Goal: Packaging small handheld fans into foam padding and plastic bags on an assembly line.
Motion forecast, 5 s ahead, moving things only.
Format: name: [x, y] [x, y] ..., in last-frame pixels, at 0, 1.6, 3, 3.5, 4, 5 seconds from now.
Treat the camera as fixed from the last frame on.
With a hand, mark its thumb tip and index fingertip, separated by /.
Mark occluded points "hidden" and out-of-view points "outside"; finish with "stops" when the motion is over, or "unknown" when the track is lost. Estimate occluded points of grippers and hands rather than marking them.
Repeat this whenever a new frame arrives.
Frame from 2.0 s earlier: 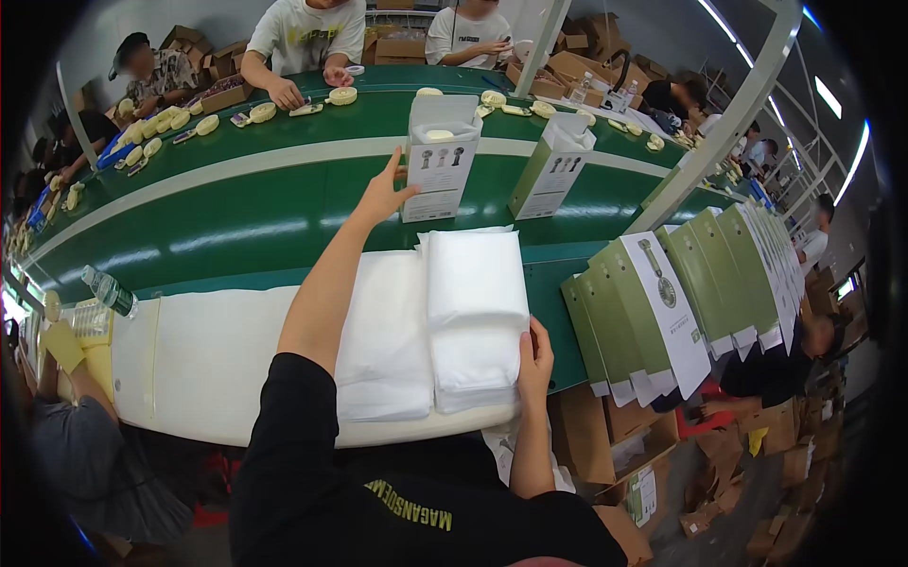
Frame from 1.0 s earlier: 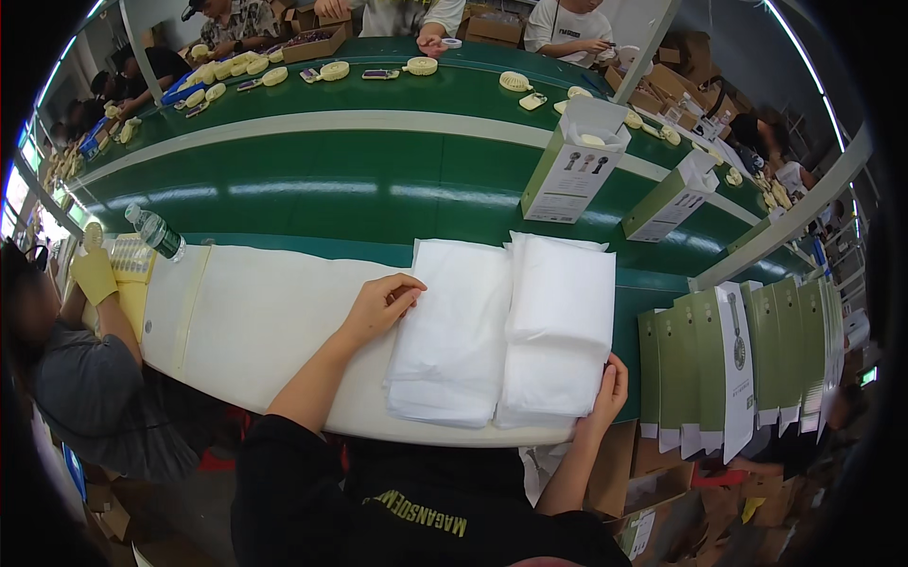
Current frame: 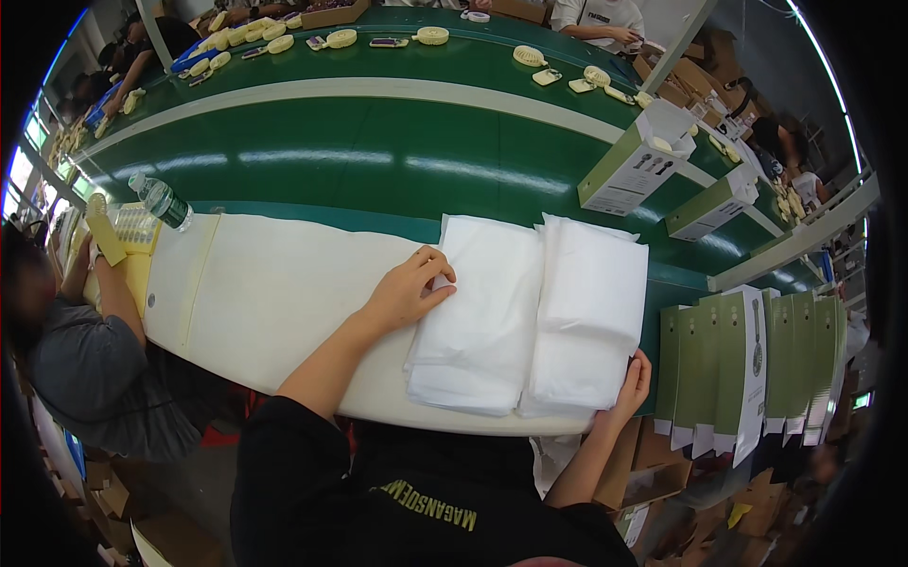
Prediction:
left hand: [448, 292]/[446, 283] [418, 275]/[406, 274] [403, 266]/[399, 277] [408, 260]/[406, 262] [425, 251]/[421, 252] [440, 249]/[435, 249]

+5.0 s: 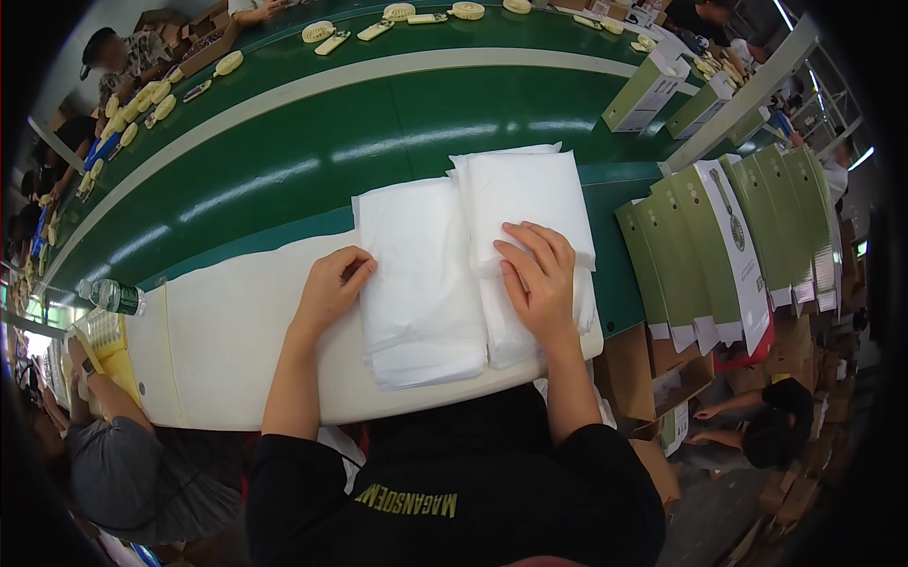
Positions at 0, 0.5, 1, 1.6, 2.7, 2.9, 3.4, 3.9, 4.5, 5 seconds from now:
cream handheld fan: hidden hidden hidden hidden [227, 308] [227, 308] [227, 308] [507, 288] [535, 353] [457, 341]
left hand: [372, 266]/[367, 267] [376, 265]/[370, 265] [378, 265]/[372, 262] [379, 265]/[375, 263] [385, 262]/[381, 260] [384, 263]/[381, 261] [231, 323]/[201, 313] [427, 353]/[427, 331] [428, 334]/[429, 328] [413, 304]/[405, 281]
right hand: [508, 265]/[503, 244] [536, 257]/[542, 219] [559, 257]/[557, 217] [567, 262]/[558, 222] [523, 323]/[494, 256] [526, 317]/[497, 249] [549, 316]/[537, 248] [472, 338]/[486, 290] [569, 368]/[505, 366] [474, 384]/[468, 334]

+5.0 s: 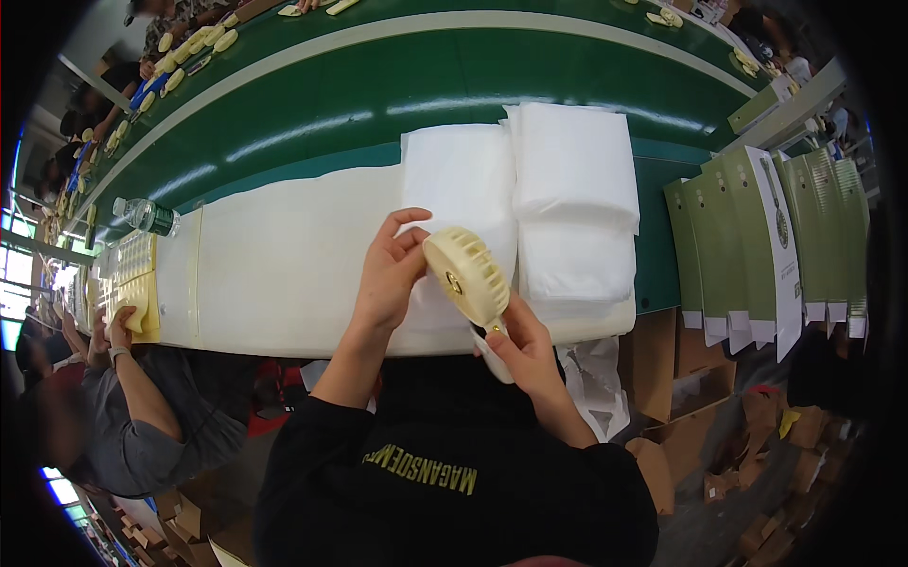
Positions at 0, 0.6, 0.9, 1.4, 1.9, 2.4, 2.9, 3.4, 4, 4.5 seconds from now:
cream handheld fan: [475, 291] [533, 270] [550, 197] [746, 418] [783, 442] [621, 6] hidden hidden hidden hidden
translucent white bag: [454, 196] [524, 228] [560, 223] [721, 416] [739, 423] [641, 1] hidden hidden hidden hidden
green and white product box: [765, 245] [765, 245] [765, 245] [765, 245] [765, 244] [664, 15] [575, 39] [550, 16] stops
left hand: [435, 244]/[430, 220] [525, 343]/[507, 282] [544, 327]/[532, 249] [718, 419]/[708, 409] [731, 255]/[778, 265] [604, 50]/outside [534, 63]/[511, 24] [398, 185]/[395, 155] [411, 224]/[411, 188] [408, 223]/[408, 187]
right hand: [486, 336]/[488, 285] [536, 291]/[564, 239] [559, 324]/[616, 326] [707, 393]/[731, 402] [776, 463]/[790, 420] [722, 198]/[763, 170] [605, 238]/[602, 225] [617, 242]/[609, 230] [622, 247]/[615, 237] [621, 247]/[613, 237]

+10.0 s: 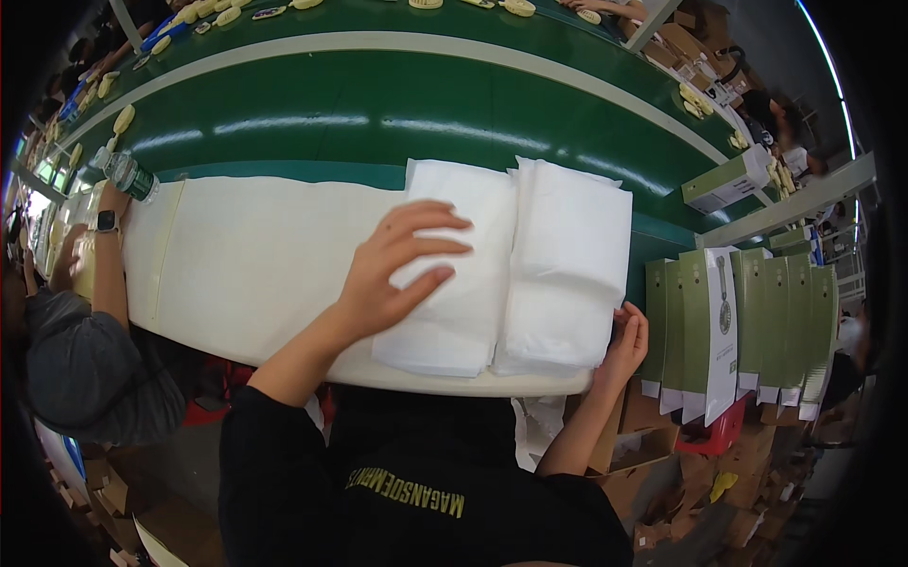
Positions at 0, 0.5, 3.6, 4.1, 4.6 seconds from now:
left hand: [452, 285]/[468, 260] outside/[527, 558] [504, 542]/[524, 545] outside/[524, 565] outside/[560, 564]

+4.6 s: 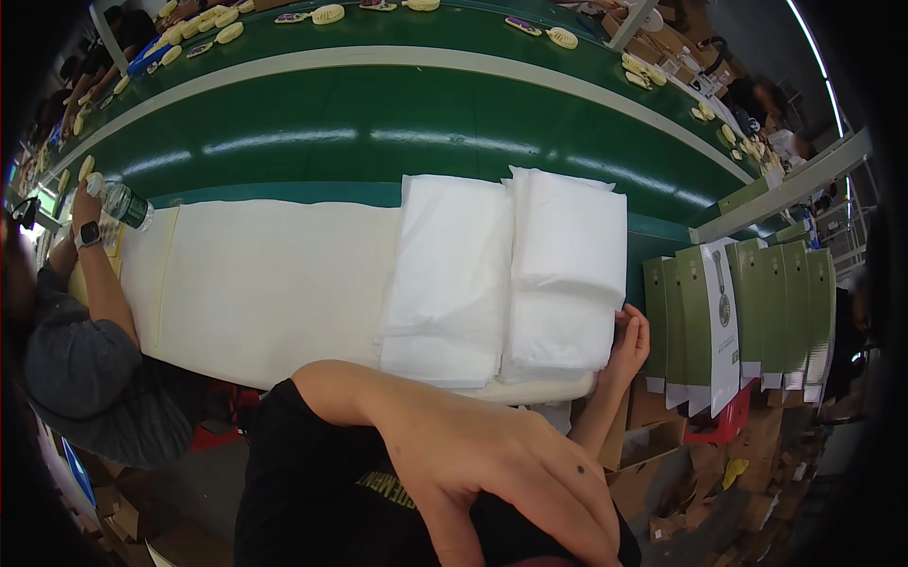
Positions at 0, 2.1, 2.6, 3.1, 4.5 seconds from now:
left hand: outside [577, 532]/[583, 529] [583, 536]/[591, 531] [576, 539]/[576, 533] [470, 376]/[466, 360]

